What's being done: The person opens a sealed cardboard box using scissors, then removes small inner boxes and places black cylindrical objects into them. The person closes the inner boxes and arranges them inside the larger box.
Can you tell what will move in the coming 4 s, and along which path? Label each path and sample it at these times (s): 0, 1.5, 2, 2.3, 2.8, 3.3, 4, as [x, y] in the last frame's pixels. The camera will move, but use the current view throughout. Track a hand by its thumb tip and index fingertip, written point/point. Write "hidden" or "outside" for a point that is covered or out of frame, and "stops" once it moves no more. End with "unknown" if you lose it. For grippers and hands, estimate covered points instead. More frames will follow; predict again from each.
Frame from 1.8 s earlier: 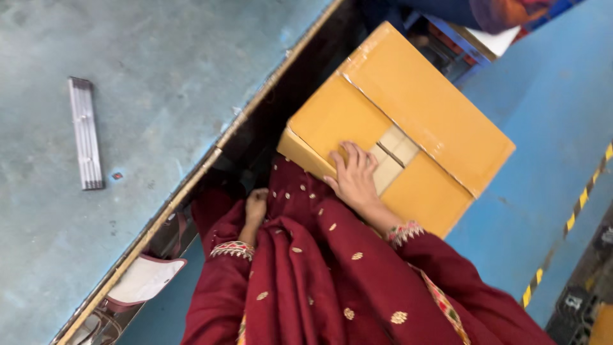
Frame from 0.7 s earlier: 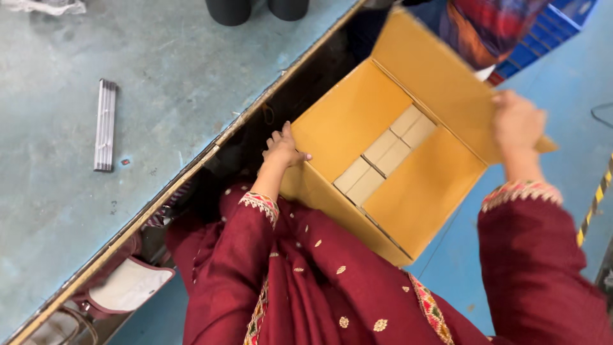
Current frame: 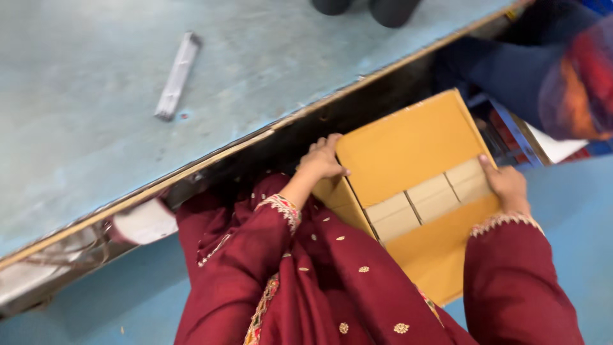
large yellow cardboard carton: [421, 196] [398, 203] [387, 199] [417, 200] stops
left hand: [349, 175]/[341, 133] [347, 218]/[358, 208] [281, 143]/[277, 136] [345, 130]/[336, 125] [349, 136]/[344, 135] [346, 146]/[339, 142] [337, 154]/[329, 141]
right hand: [471, 146]/[492, 171] [432, 143]/[447, 159] [443, 162]/[461, 180] [480, 179]/[493, 196] [486, 173]/[498, 185] [403, 156]/[425, 130] [376, 121]/[387, 94]

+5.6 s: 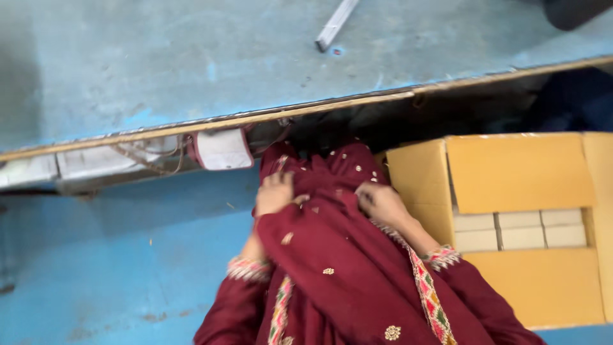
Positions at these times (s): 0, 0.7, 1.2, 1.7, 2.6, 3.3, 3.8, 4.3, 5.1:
large yellow cardboard carton: [508, 225] [508, 225] [508, 225] [508, 225] [526, 223] [515, 216] [534, 208] [536, 205] [542, 208]
small brown cardboard box: [468, 163] [468, 163] [468, 163] [468, 163] [468, 163] [468, 163] [468, 163] [468, 163] [448, 167]
left hand: [303, 191]/[296, 172] [308, 193]/[296, 182] [298, 195]/[288, 186] [302, 172]/[291, 166] [275, 140]/[273, 126] [171, 171]/[161, 165] [289, 173]/[285, 160] [325, 164]/[329, 161] [321, 169]/[325, 168]
right hand: [357, 200]/[354, 192] [345, 201]/[343, 185] [339, 190]/[339, 179] [329, 164]/[332, 152] [459, 205]/[463, 200] [528, 138]/[564, 132] [495, 119]/[509, 107] [455, 179]/[483, 141] [449, 192]/[458, 171]

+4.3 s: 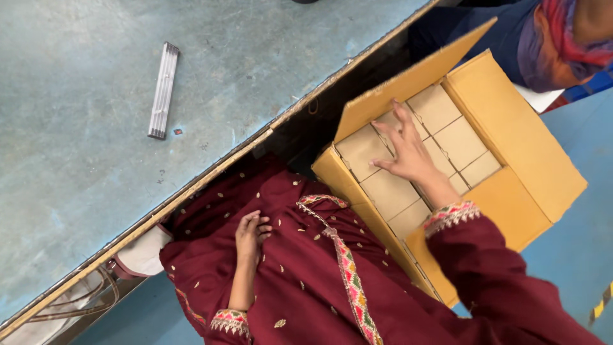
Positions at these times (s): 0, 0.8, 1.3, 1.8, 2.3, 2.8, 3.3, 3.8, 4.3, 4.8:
large yellow cardboard carton: [433, 168] [427, 179] stops
small brown cardboard box: [362, 151] [361, 159] [356, 165] [361, 161] [370, 145] [344, 167] [236, 72] [235, 78] [233, 77] [235, 86]
slim silver blade case: [164, 91] [164, 91] [164, 91] [164, 91] [164, 91] [164, 91] [164, 91] [172, 72] [7, 158] [142, 85]
left hand: [256, 211]/[260, 205] [257, 216]/[261, 212] [258, 216]/[261, 211] [260, 214]/[263, 207] [259, 217]/[262, 211] [356, 228]/[288, 160] [277, 114]/[180, 69] [183, 98]/[150, 84] [41, 180]/[17, 180] [166, 111]/[130, 94]
right hand: [372, 166]/[373, 123] [378, 175]/[375, 153] [379, 141]/[385, 139] [383, 155]/[386, 150] [404, 158]/[408, 154] [404, 153]/[395, 144] [272, 73]/[257, 36] [216, 62]/[188, 20] [218, 56]/[191, 15] [216, 45]/[191, 28]

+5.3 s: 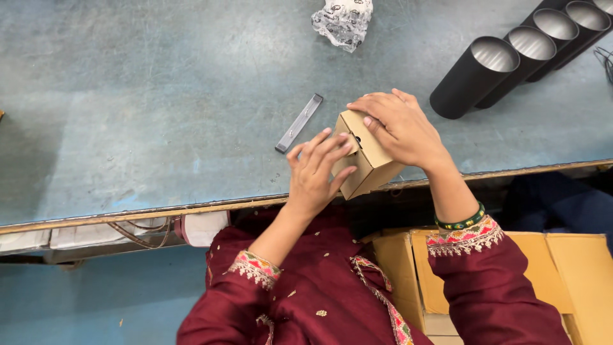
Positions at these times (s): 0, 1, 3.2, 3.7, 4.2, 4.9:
small brown cardboard box: [367, 153] [373, 152] [378, 137] [382, 141] [368, 152] [371, 153]
clear plastic bag: hidden hidden [389, 121] [389, 121] [390, 137] [391, 147]
left hand: [355, 167]/[349, 143] [355, 163]/[350, 157] [384, 169]/[389, 135] [398, 202]/[401, 184] [398, 136]/[388, 130] [387, 140]/[389, 138]
right hand: [368, 119]/[353, 105] [385, 112]/[379, 82] unknown

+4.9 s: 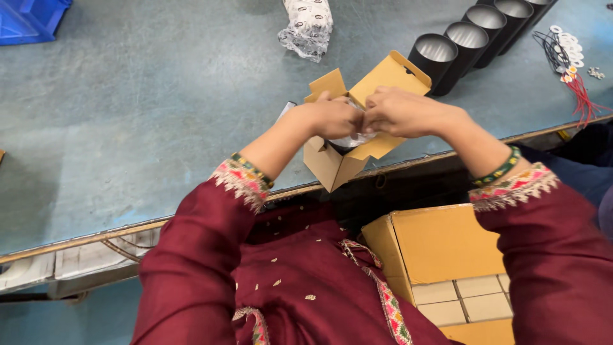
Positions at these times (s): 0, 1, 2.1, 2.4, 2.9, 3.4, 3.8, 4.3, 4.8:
small brown cardboard box: [343, 144] [341, 134] [190, 155] [186, 156] [230, 144] [250, 145] [237, 148] [250, 148] [249, 141]
black metal cylinder: [350, 139] [339, 122] [310, 46] [303, 95] [298, 110] stops
clear plastic bag: [356, 134] [334, 125] [173, 120] [168, 121] [217, 112] [227, 110] [238, 130] [232, 130] [237, 122]
left hand: [355, 131]/[358, 130] [354, 170]/[306, 120] [227, 176]/[146, 172] [223, 179]/[140, 173] [266, 169]/[189, 165] [236, 134]/[191, 88] [264, 146]/[264, 127] [194, 116]/[195, 104] [272, 163]/[241, 127]
right hand: [372, 133]/[367, 131] [348, 149]/[350, 146] [352, 56]/[365, 33] [311, 101]/[312, 81] [283, 149]/[290, 110] [261, 178]/[292, 110] [250, 182]/[267, 109] [260, 170]/[263, 124] [285, 136]/[282, 82]

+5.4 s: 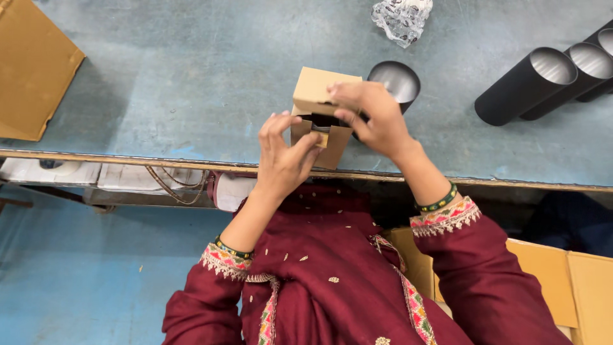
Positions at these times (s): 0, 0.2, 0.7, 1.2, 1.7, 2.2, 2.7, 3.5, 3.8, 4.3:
large yellow cardboard carton: [536, 297] [536, 297] [536, 297] [536, 297] [536, 297] [536, 297] [536, 297] [602, 288] [580, 291] [563, 287]
small brown cardboard box: [324, 115] [323, 115] [325, 114] [330, 109] [294, 96] [68, 83] hidden hidden hidden hidden
left hand: [322, 149]/[319, 134] [320, 155]/[312, 137] [316, 129]/[304, 113] [336, 126]/[323, 84] [295, 129]/[277, 58] [113, 116]/[19, 102] [226, 130]/[203, 122] [321, 245]/[324, 236] [330, 241]/[332, 232] [441, 237]/[429, 219]
right hand: [338, 111]/[338, 97] [335, 123]/[327, 117] [324, 139]/[327, 120] [328, 123]/[333, 116] [361, 163]/[371, 139] [449, 221]/[466, 204] outside [521, 248]/[525, 240] [450, 213]/[480, 200] [441, 243]/[484, 200]

